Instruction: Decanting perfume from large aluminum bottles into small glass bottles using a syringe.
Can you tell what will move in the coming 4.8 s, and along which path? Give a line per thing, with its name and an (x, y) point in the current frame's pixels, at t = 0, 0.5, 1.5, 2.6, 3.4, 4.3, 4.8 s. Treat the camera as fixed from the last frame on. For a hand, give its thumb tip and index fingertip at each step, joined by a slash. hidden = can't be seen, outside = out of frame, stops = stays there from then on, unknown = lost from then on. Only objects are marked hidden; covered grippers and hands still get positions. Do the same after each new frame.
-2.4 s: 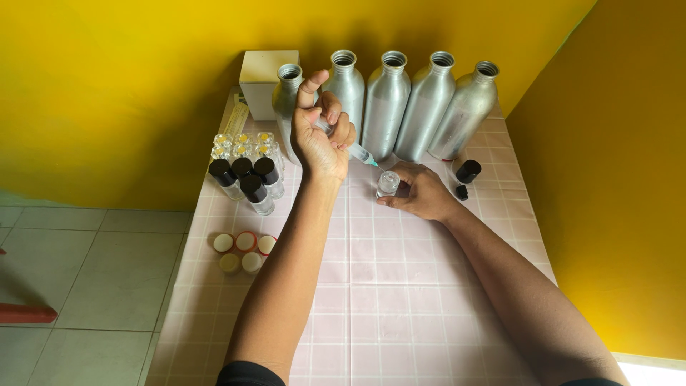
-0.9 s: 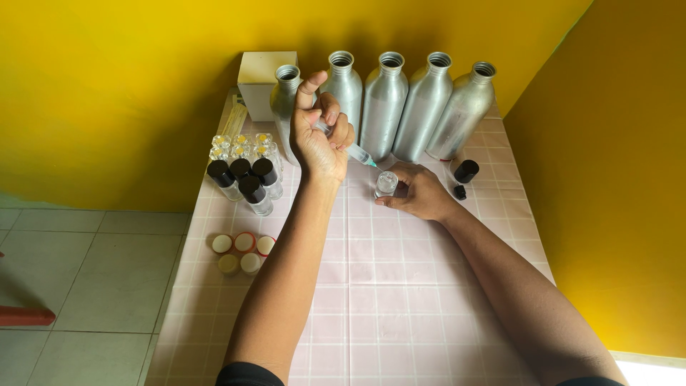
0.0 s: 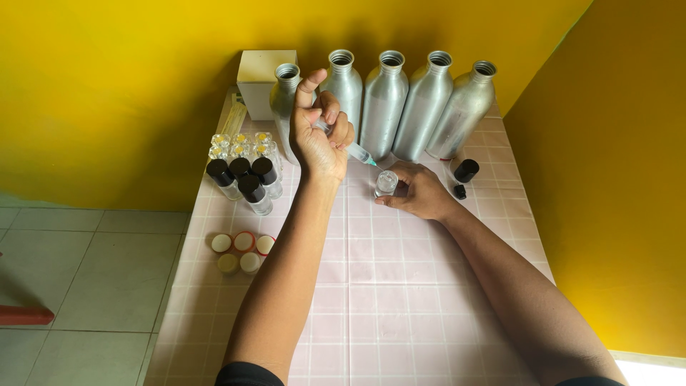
clear plastic syringe with teal needle hub: (340, 137) (340, 137) (342, 137) (342, 138) (342, 137) (343, 135) (281, 104)
left hand: (319, 108)/(319, 70) (317, 108)/(318, 73) (320, 109)/(321, 75) (320, 110)/(320, 74) (320, 111)/(320, 73) (315, 108)/(323, 71) (241, 82)/(213, 35)
right hand: (378, 204)/(383, 185) (380, 205)/(386, 189) (379, 204)/(385, 188) (380, 205)/(385, 187) (380, 204)/(386, 188) (380, 205)/(386, 188) (367, 203)/(370, 179)

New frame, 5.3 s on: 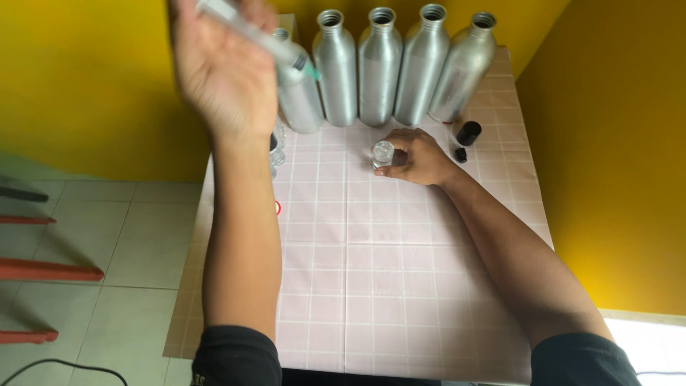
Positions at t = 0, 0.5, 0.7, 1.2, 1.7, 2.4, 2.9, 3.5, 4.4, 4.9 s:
clear plastic syringe with teal needle hub: (257, 36) (294, 14) (306, 7) outside (326, 1) outside outside outside outside outside

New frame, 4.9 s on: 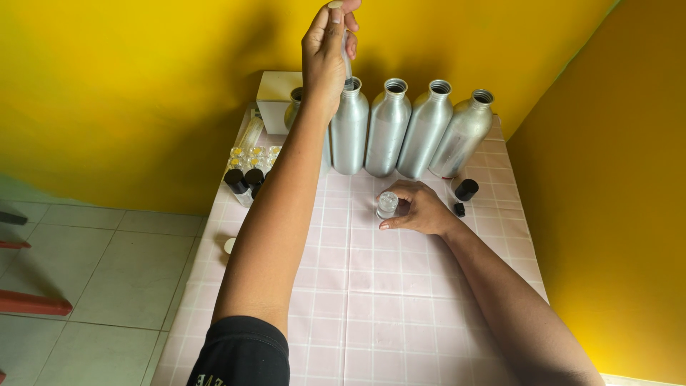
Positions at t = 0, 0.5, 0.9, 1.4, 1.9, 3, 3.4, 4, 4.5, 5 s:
clear plastic syringe with teal needle hub: (345, 54) (346, 55) (349, 55) (352, 56) (351, 57) (351, 55) (352, 54) (350, 36) (351, 48) (351, 49)
left hand: (339, 12)/(359, 7) (338, 9)/(361, 7) (347, 8)/(369, 6) (350, 10)/(373, 6) (349, 9)/(372, 6) (350, 8)/outside (350, 7)/outside outside outside/(369, 10) (351, 0)/(372, 9)

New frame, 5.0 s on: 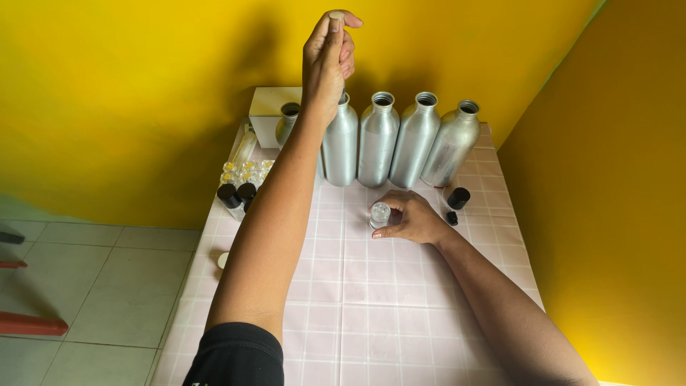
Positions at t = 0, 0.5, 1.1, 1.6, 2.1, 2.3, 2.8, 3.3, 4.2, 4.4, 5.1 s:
clear plastic syringe with teal needle hub: (340, 66) (339, 65) (340, 63) (327, 41) (329, 91) (329, 114) (329, 153) (335, 159) stops
left hand: (338, 20)/(359, 28) (337, 19)/(361, 12) (337, 17)/(358, 5) (305, 0)/(335, 12) unknown

